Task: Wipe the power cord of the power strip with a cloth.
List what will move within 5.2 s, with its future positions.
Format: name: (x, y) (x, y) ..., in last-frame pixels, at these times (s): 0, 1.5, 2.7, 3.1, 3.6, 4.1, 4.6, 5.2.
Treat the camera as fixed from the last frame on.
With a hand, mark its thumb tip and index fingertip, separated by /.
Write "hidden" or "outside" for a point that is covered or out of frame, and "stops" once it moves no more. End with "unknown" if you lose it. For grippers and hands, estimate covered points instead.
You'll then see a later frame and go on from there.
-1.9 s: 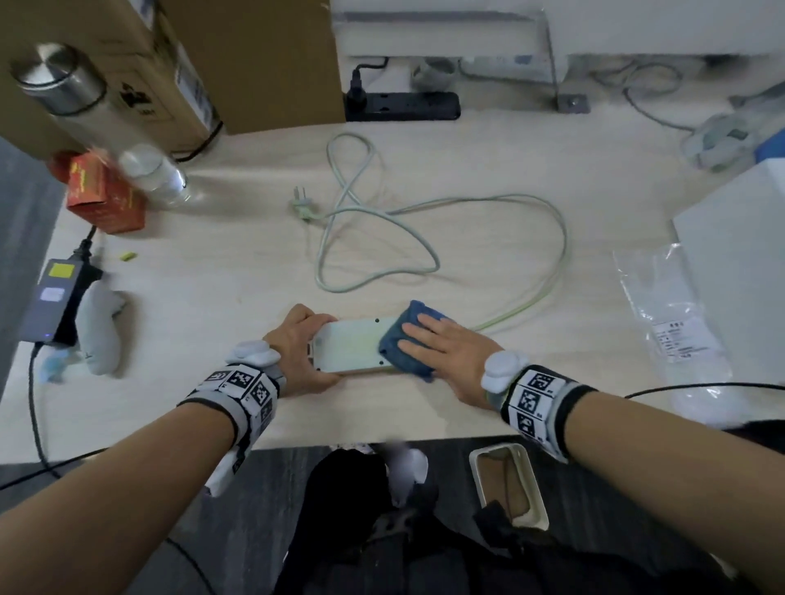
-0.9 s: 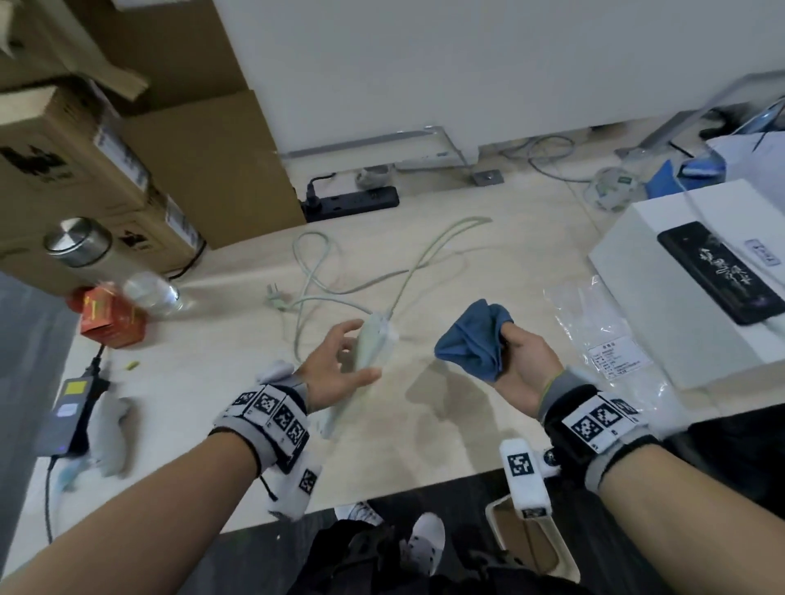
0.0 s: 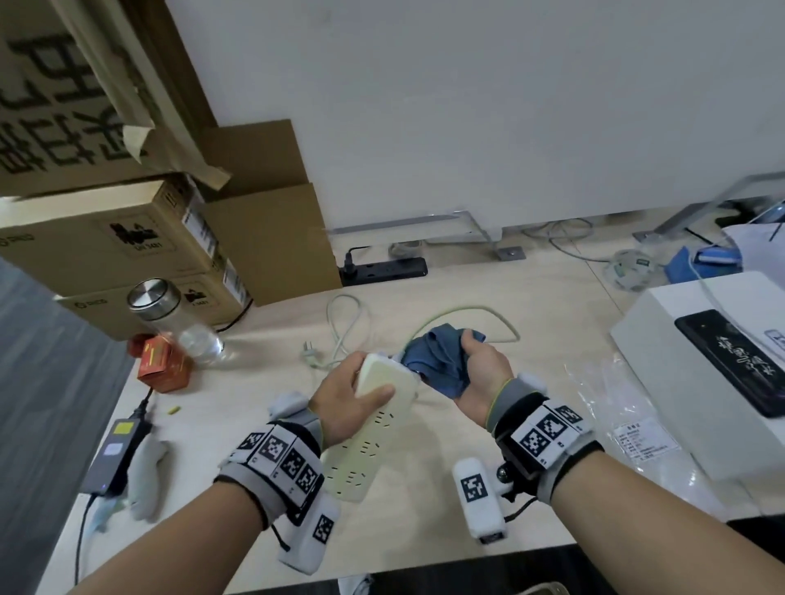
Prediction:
blue cloth: (438, 357) (342, 284) (370, 276) (378, 258) (394, 257) (391, 246) (356, 273) (387, 282)
white power strip: (368, 427) (297, 366) (330, 362) (316, 362) (310, 384) (299, 386) (304, 372) (294, 402)
pale power cord with plug: (448, 313) (446, 264) (442, 241) (405, 307) (406, 306) (414, 313) (386, 313) (396, 327)
left hand: (392, 384)/(383, 369) (317, 313)/(324, 307) (358, 305)/(340, 325) (354, 316)/(332, 319) (344, 322)/(353, 321) (346, 335)/(349, 338) (340, 318)/(343, 326) (338, 344)/(338, 352)
right hand: (456, 329)/(442, 338) (339, 285)/(334, 285) (388, 253)/(374, 263) (389, 244)/(368, 254) (401, 243)/(386, 244) (397, 249)/(379, 246) (360, 248)/(350, 271) (398, 253)/(375, 271)

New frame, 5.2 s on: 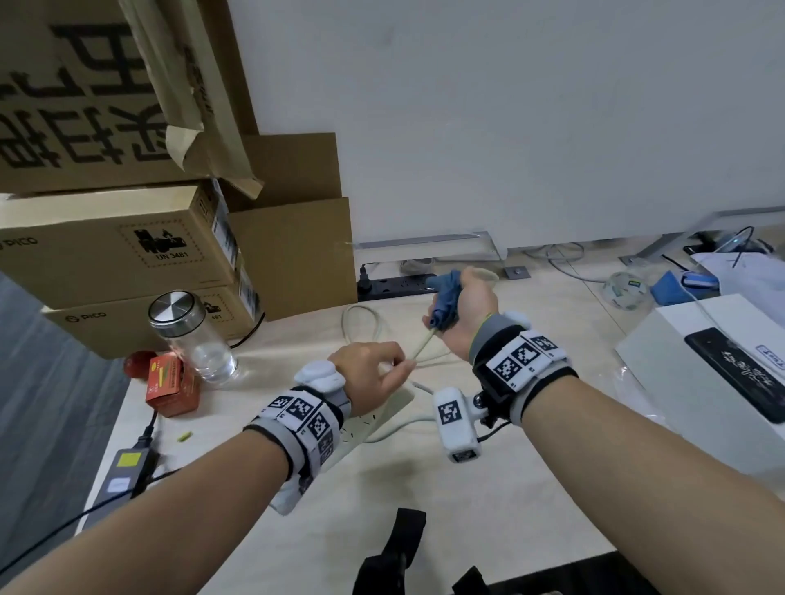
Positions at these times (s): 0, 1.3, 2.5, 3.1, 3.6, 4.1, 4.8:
blue cloth: (445, 299) (474, 277) (458, 293) (468, 303) (486, 289) (513, 248) (483, 315)
white power strip: (365, 423) (362, 424) hidden hidden hidden hidden (323, 433)
pale power cord with plug: (424, 343) (435, 327) (437, 338) (430, 346) (447, 347) (439, 352) (453, 382)
left hand: (413, 362)/(403, 370) (415, 352)/(400, 361) (418, 349)/(380, 377) (400, 364)/(390, 384) (414, 369)/(383, 388) (384, 397)/(357, 416) (448, 349)/(457, 348)
right hand: (459, 271)/(431, 288) (485, 265)/(476, 274) (461, 263)/(453, 278) (490, 266)/(460, 284) (486, 277)/(472, 281) (517, 235)/(515, 248) (492, 286)/(487, 315)

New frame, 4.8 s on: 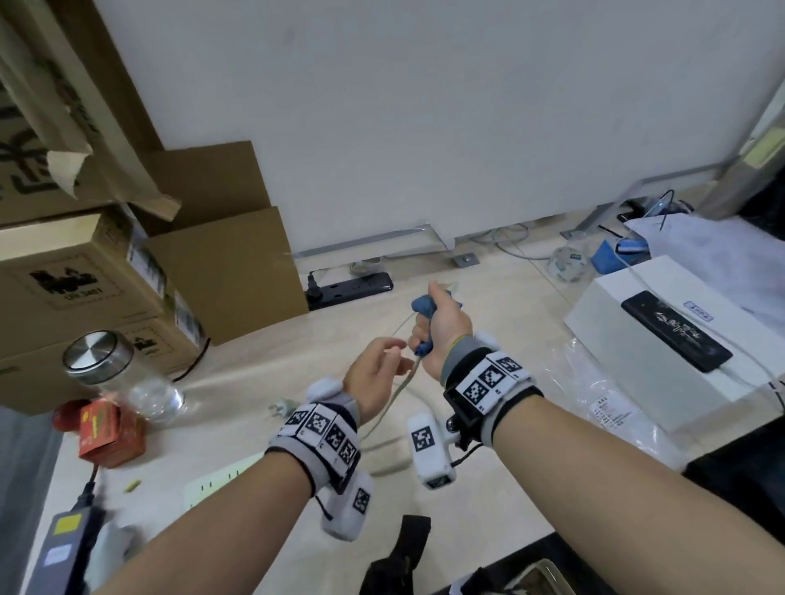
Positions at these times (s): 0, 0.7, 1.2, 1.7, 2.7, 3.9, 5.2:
blue cloth: (424, 312) (461, 261) (399, 232) (436, 247) (409, 265) (445, 255) (398, 284)
pale power cord with plug: (402, 384) (405, 314) (379, 293) (377, 295) (391, 299) (382, 318) (359, 337)
left hand: (394, 351)/(404, 348) (360, 332)/(348, 358) (363, 299)/(366, 291) (321, 313)/(290, 346) (379, 307)/(346, 335) (328, 340)/(297, 366) (338, 358)/(304, 381)
right hand: (429, 282)/(428, 312) (473, 242)/(455, 246) (409, 211)/(392, 233) (456, 232)/(433, 230) (426, 234)/(398, 250) (461, 232)/(440, 247) (410, 269)/(395, 272)

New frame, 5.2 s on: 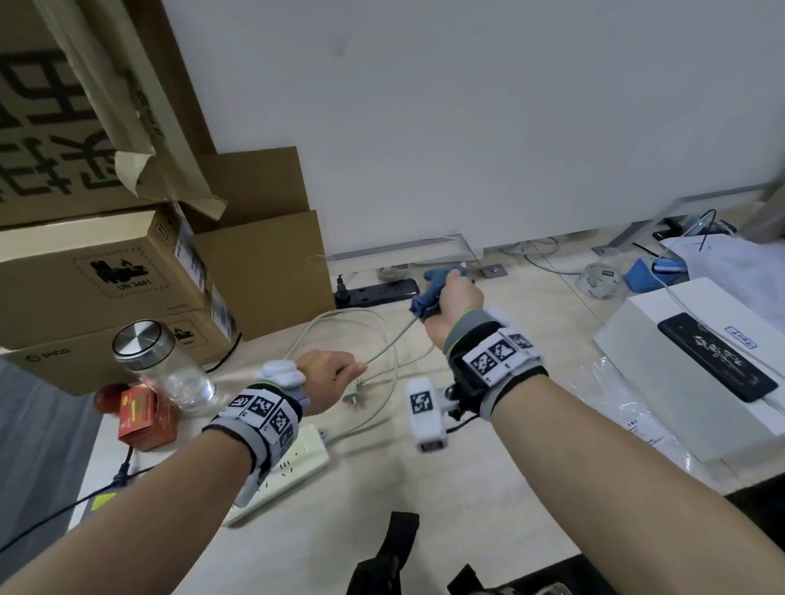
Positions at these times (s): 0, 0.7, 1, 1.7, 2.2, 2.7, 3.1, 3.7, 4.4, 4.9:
blue cloth: (432, 292) (417, 278) (434, 294) (426, 302) (469, 276) (461, 270) (428, 299) (473, 290) (462, 306) (415, 321)
pale power cord with plug: (391, 342) (403, 323) (416, 326) (407, 331) (404, 344) (429, 318) (421, 321) (440, 367) (450, 357) (436, 378)
left hand: (370, 361)/(336, 382) (416, 336)/(417, 337) (405, 334)/(371, 367) (410, 331)/(397, 359) (354, 365)/(340, 376) (412, 336)/(422, 360) (422, 319)/(411, 350) (410, 405)/(383, 416) (437, 378)/(407, 391) (415, 338)/(429, 348)
right hand: (445, 278)/(429, 281) (431, 261)/(416, 277) (444, 280)/(428, 285) (439, 292)/(433, 297) (489, 257)/(474, 270) (479, 255)/(463, 266) (443, 280)/(433, 296) (483, 274)/(468, 284) (471, 281)/(456, 297) (429, 305)/(408, 316)

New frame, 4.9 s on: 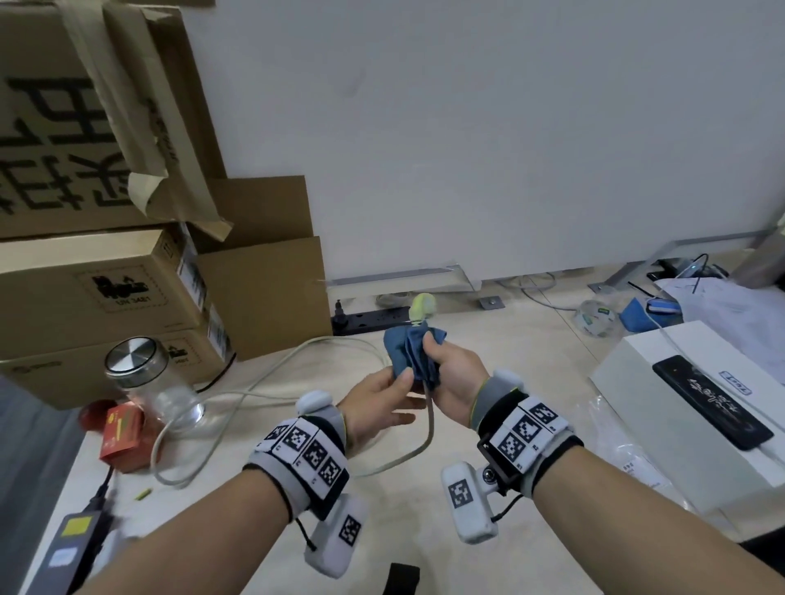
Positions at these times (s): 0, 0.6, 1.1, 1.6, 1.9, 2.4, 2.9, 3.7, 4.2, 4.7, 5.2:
blue cloth: (411, 352) (421, 345) (431, 362) (469, 292) (431, 329) (439, 326) (444, 333) (459, 305) (430, 339) (461, 299) (411, 334)
pale power cord with plug: (429, 411) (408, 366) (375, 335) (402, 333) (409, 346) (434, 347) (428, 336) (411, 330) (377, 317) (394, 317) (365, 417)
left hand: (410, 370)/(424, 380) (417, 364)/(406, 355) (371, 334)/(383, 339) (400, 333)/(406, 338) (424, 349)/(427, 350) (434, 347)/(433, 367) (424, 342)/(429, 359) (404, 325)/(416, 354) (403, 331)/(392, 332) (384, 316)/(400, 339) (406, 330)/(405, 358)
right hand: (425, 336)/(405, 347) (402, 334)/(411, 349) (453, 335)/(437, 342) (483, 282)/(466, 285) (431, 329)/(430, 293) (453, 297)/(440, 327) (455, 299)/(434, 315) (472, 284)/(456, 283) (432, 330)/(438, 307) (459, 286)/(454, 291) (419, 314)/(412, 334)

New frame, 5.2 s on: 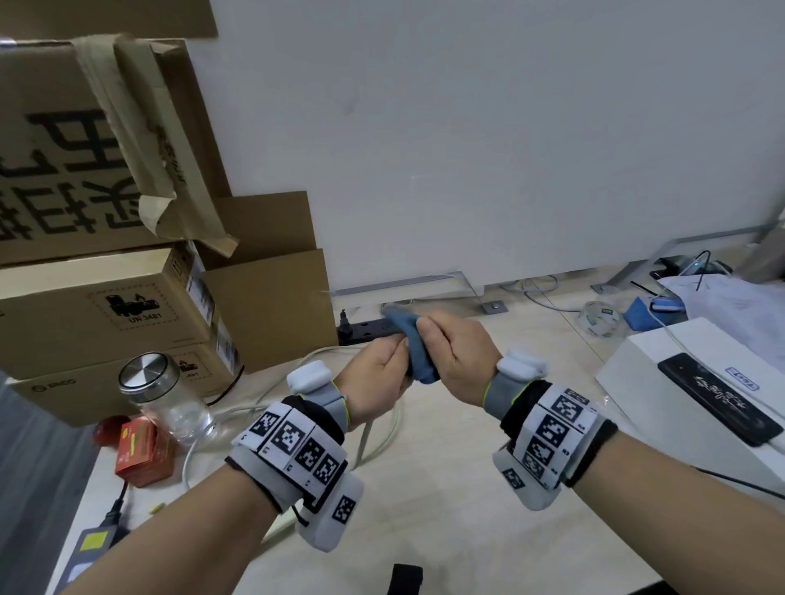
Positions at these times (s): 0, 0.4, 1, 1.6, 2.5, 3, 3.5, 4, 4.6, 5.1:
blue cloth: (413, 341) (447, 303) (444, 298) (435, 296) (438, 277) (458, 289) (448, 290) (429, 316) (427, 381) (476, 374)
pale power cord with plug: (372, 423) (428, 327) (438, 322) (431, 319) (298, 393) (426, 308) (430, 319) (428, 356) (408, 477) (489, 399)
left hand: (409, 337)/(408, 365) (432, 337)/(418, 350) (438, 340)/(423, 341) (434, 333)/(421, 340) (419, 327)/(406, 342) (423, 327)/(410, 336) (432, 336)/(420, 343) (428, 364)/(429, 382) (431, 405)/(438, 421) (481, 406)/(488, 422)
right hand: (421, 321)/(415, 340) (457, 275)/(426, 284) (462, 271)/(422, 287) (451, 277)/(429, 308) (427, 282)/(416, 289) (478, 269)/(434, 274) (457, 278)/(434, 304) (439, 312)/(427, 345) (443, 375)/(431, 373) (494, 357)/(495, 390)

